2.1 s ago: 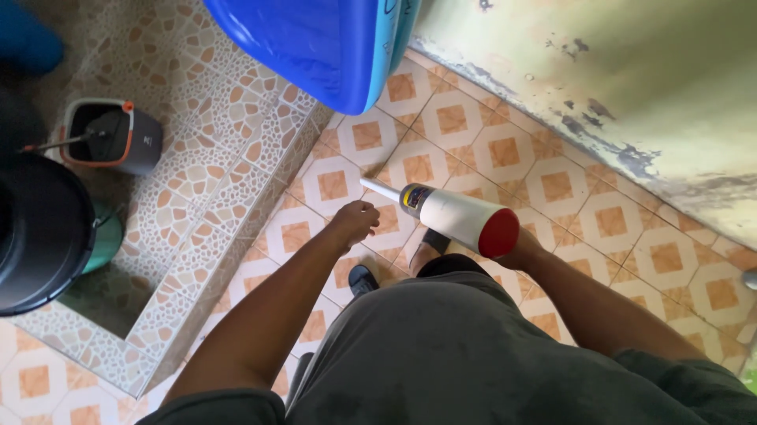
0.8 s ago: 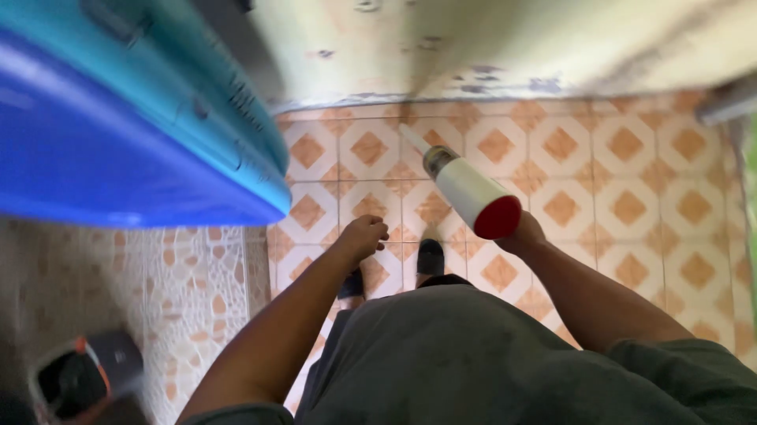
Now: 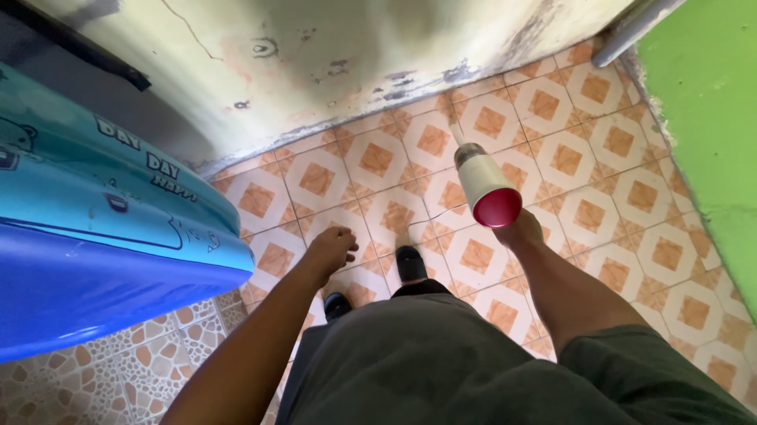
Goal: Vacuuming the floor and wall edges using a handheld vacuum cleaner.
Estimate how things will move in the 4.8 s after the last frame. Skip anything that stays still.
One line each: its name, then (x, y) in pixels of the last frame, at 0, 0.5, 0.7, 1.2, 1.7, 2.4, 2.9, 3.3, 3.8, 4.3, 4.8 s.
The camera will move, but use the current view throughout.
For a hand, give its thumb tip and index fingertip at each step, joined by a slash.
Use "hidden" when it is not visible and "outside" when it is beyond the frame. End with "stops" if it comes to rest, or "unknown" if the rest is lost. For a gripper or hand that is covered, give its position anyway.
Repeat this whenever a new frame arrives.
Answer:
white handheld vacuum cleaner with red cap: (484, 181) (468, 186) (452, 202) (359, 268) (351, 283) (520, 253) (530, 258) (511, 260) (514, 205) (526, 208) (523, 264)
left hand: (353, 236)/(353, 235) (331, 253)/(334, 249) (319, 264)/(324, 263) (292, 299)/(298, 293) (313, 307)/(314, 300) (435, 299)/(428, 294) (437, 307)/(428, 302) (452, 298)/(441, 292) (439, 314)/(427, 306) (436, 312)/(426, 308) (434, 319)/(426, 311)
right hand: (495, 215)/(505, 219) (478, 222)/(493, 220) (465, 241)/(478, 236) (391, 303)/(396, 295) (391, 307)/(394, 303) (536, 295)/(544, 289) (541, 300)/(550, 294) (528, 300)/(534, 296) (523, 240)/(529, 242) (533, 251)/(540, 248) (536, 309)/(540, 298)

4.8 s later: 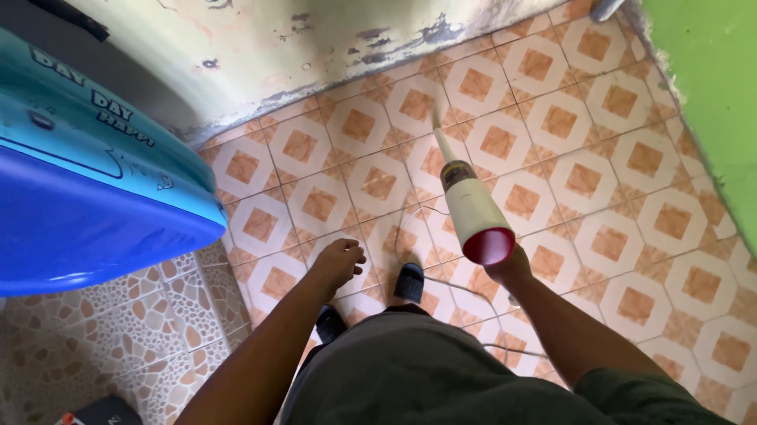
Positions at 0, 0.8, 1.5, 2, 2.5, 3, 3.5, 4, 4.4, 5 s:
white handheld vacuum cleaner with red cap: (474, 209) (456, 215) (478, 228) (489, 198) (484, 219) (411, 274) (352, 300) (414, 287) (475, 276) (477, 266)
left hand: (360, 250)/(359, 246) (350, 261)/(352, 258) (372, 251)/(372, 247) (388, 249)/(388, 247) (366, 260)/(367, 257) (304, 301)/(311, 297) (287, 326)/(296, 322) (321, 319)/(326, 314) (374, 312)/(375, 306) (389, 325)/(387, 320)
right hand: (485, 254)/(492, 245) (461, 257)/(475, 248) (487, 278)/(496, 268) (487, 243)/(501, 227) (483, 260)/(496, 258) (423, 319)/(434, 305) (373, 344)/(381, 333) (440, 329)/(447, 320) (485, 321)/(500, 313) (493, 308)/(505, 304)

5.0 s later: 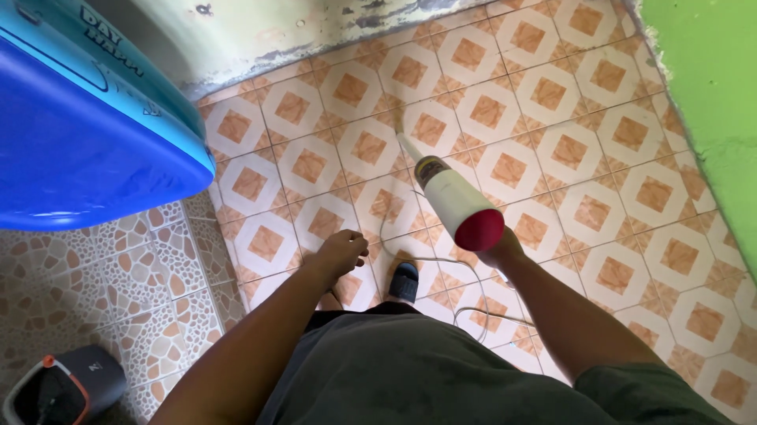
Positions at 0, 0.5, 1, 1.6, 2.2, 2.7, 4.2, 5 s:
white handheld vacuum cleaner with red cap: (455, 201) (452, 204) (485, 200) (508, 193) (472, 204) (511, 217) (262, 275) (269, 299)
left hand: (364, 241)/(364, 241) (375, 237)/(375, 237) (377, 233)/(377, 233) (361, 238)/(362, 237) (344, 253)/(345, 251) (342, 254)/(345, 251) (262, 335)/(249, 289) (256, 337)/(266, 318)
right hand: (469, 240)/(481, 238) (472, 246)/(477, 236) (500, 243)/(512, 240) (508, 235)/(522, 231) (480, 245)/(497, 239) (512, 258)/(529, 255) (291, 341)/(290, 330) (255, 326)/(283, 299)

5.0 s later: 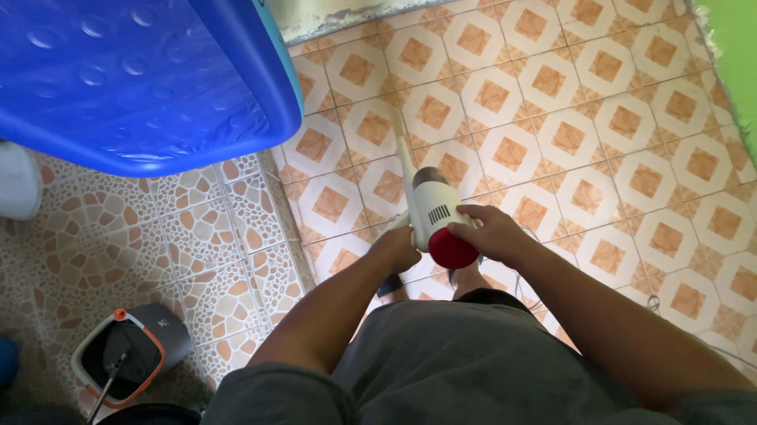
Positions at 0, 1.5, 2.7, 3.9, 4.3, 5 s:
white handheld vacuum cleaner with red cap: (438, 213) (400, 236) (661, 185) (529, 251) (456, 275) (361, 284)
left hand: (415, 255)/(417, 239) (391, 283)/(385, 271) (614, 218)/(609, 210) (498, 292)/(495, 275) (440, 315)/(432, 294) (365, 320)/(354, 309)
right hand: (450, 227)/(458, 210) (429, 242)/(427, 231) (715, 213)/(712, 202) (578, 279)/(574, 262) (499, 302)/(496, 281) (404, 322)/(395, 276)

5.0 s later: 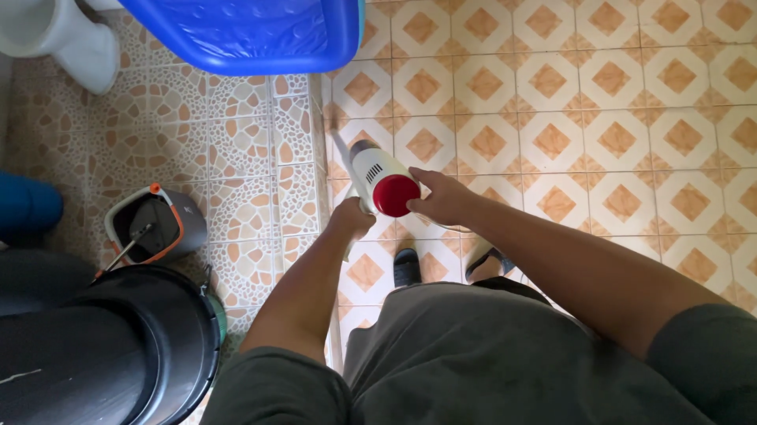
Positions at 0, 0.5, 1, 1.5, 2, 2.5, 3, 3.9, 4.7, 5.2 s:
white handheld vacuum cleaner with red cap: (378, 175) (400, 196) (514, 214) (612, 217) (642, 214) (728, 220) (727, 242) (727, 261) (655, 251) (500, 228)
left hand: (372, 216)/(365, 208) (389, 237)/(384, 226) (482, 254)/(477, 239) (570, 254)/(563, 239) (598, 253)/(589, 237) (666, 252)/(660, 241) (673, 276)/(663, 262) (679, 296)/(661, 280) (606, 276)/(603, 264) (467, 265)/(467, 248)
right hand: (410, 206)/(412, 167) (442, 225)/(441, 197) (570, 234)/(560, 227) (675, 244)/(668, 234) (674, 260)/(706, 228) outside outside outside (697, 297)/(702, 282) (543, 266)/(540, 248)

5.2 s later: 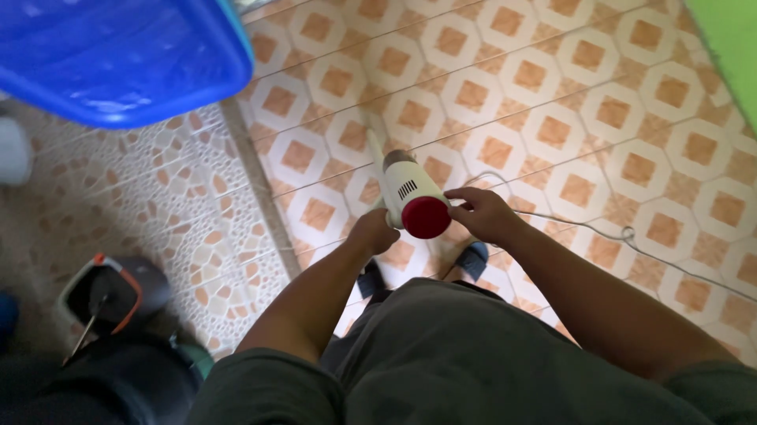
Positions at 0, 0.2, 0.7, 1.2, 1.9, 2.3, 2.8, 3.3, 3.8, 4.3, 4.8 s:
white handheld vacuum cleaner with red cap: (409, 190) (362, 203) (301, 220) (298, 226) (421, 211) (491, 197) (547, 190) (476, 220) (344, 269) (312, 288) (397, 263)
left hand: (394, 234)/(392, 219) (356, 247)/(352, 233) (306, 266)/(301, 256) (306, 269)/(301, 260) (419, 253)/(412, 241) (481, 243)/(470, 230) (523, 236)/(516, 224) (463, 266)/(458, 248) (348, 310)/(340, 295) (320, 327)/(315, 313) (389, 303)/(383, 286)
right hand: (450, 212)/(447, 196) (399, 221)/(398, 204) (364, 245)/(363, 231) (369, 244)/(369, 230) (477, 242)/(474, 219) (547, 227)/(548, 209) (596, 223)/(605, 206) (518, 255)/(524, 235) (386, 307)/(386, 276) (359, 323)/(354, 289) (443, 304)/(445, 274)

